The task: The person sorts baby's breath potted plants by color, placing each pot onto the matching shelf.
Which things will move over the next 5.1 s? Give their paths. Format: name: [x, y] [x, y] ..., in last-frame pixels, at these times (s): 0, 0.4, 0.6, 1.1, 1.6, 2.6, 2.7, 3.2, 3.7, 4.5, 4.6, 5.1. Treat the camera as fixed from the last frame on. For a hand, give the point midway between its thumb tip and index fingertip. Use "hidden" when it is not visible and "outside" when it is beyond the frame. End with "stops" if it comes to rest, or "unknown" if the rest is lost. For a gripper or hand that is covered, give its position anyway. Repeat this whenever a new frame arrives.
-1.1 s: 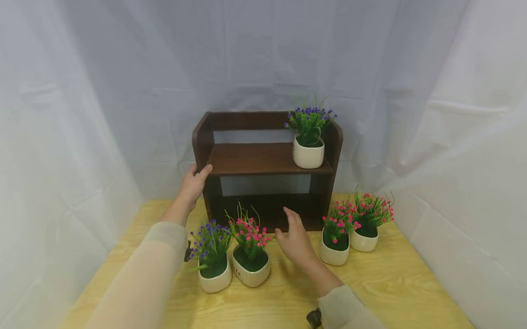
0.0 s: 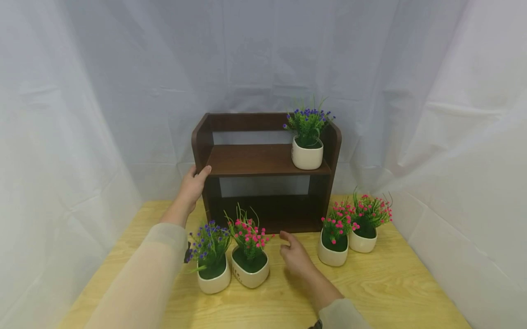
pink flower plant in white pot: [250, 256] [250, 256] [250, 256] [250, 256] [250, 256] [250, 256] [250, 256] [250, 256] [251, 255] [252, 251] [252, 251] [253, 245]
right hand: [274, 236] [268, 246] [265, 250] [258, 255] [252, 258] [247, 258] [247, 258] [248, 258] [249, 257] [249, 254] [249, 253] [251, 248]

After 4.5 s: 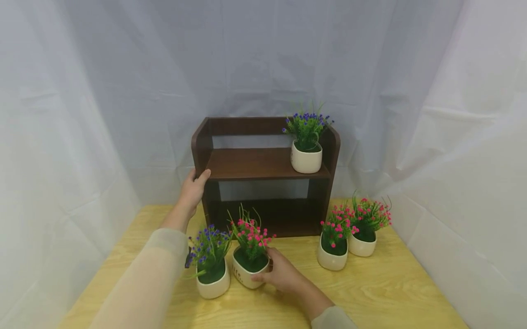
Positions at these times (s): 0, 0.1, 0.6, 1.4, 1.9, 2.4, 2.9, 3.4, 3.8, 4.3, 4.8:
pink flower plant in white pot: [251, 255] [251, 255] [252, 248] [254, 240] [256, 234] [253, 232] [251, 230] [249, 227] [246, 226] [243, 222] [240, 220]
right hand: [248, 258] [248, 257] [251, 252] [252, 244] [252, 239] [249, 236] [248, 235] [245, 231] [242, 229] [238, 225] [237, 223]

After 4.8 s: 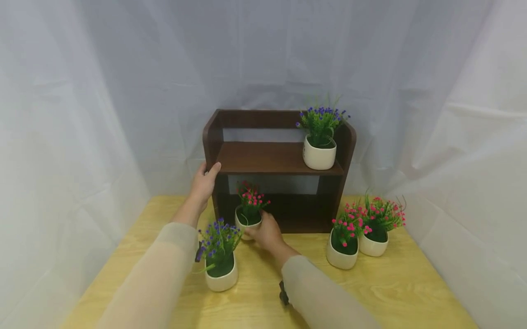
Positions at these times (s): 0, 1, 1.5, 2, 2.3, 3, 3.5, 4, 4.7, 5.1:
right hand: [246, 217] [241, 216] [239, 215] [240, 215] [240, 214] [241, 213] [243, 214] [247, 219] [249, 229] [251, 235]

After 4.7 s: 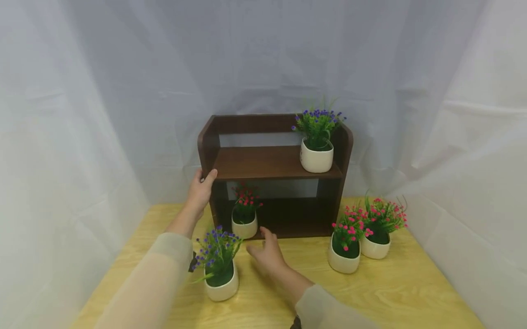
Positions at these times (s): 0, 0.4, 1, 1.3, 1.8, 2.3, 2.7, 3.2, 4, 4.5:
right hand: [248, 234] [250, 241] [240, 255] [236, 260] [231, 262] [228, 263] [227, 262] [224, 265] stops

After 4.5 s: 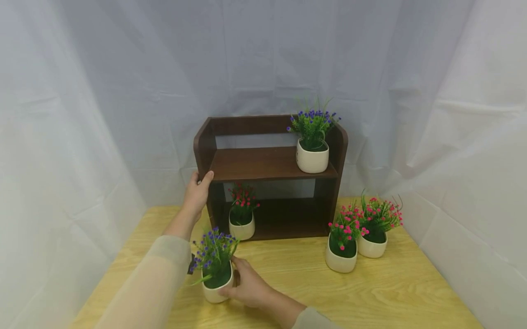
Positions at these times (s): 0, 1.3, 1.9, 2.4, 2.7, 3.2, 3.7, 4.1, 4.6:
purple flower plant in white pot: [217, 269] [220, 267] [223, 264] [228, 260] [230, 258] [236, 253] [239, 247] [239, 241] [239, 236]
right hand: [219, 269] [218, 267] [223, 265] [229, 262] [231, 260] [236, 256] [238, 252] [239, 246] [239, 240]

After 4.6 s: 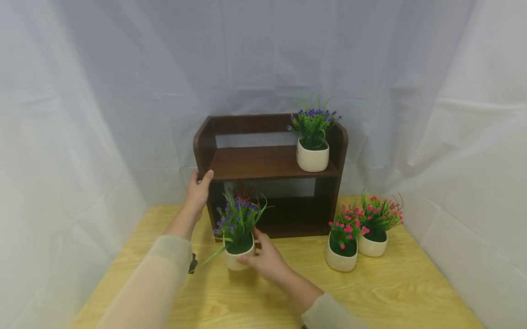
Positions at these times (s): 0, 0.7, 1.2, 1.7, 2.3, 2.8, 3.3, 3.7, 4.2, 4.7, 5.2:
purple flower plant in white pot: [239, 235] [237, 223] [237, 215] [238, 202] [241, 181] [246, 164] [246, 160] [248, 155] [249, 152] [249, 150] [248, 147]
right hand: [239, 239] [238, 227] [238, 218] [240, 205] [243, 186] [247, 170] [247, 166] [250, 162] [250, 159] stops

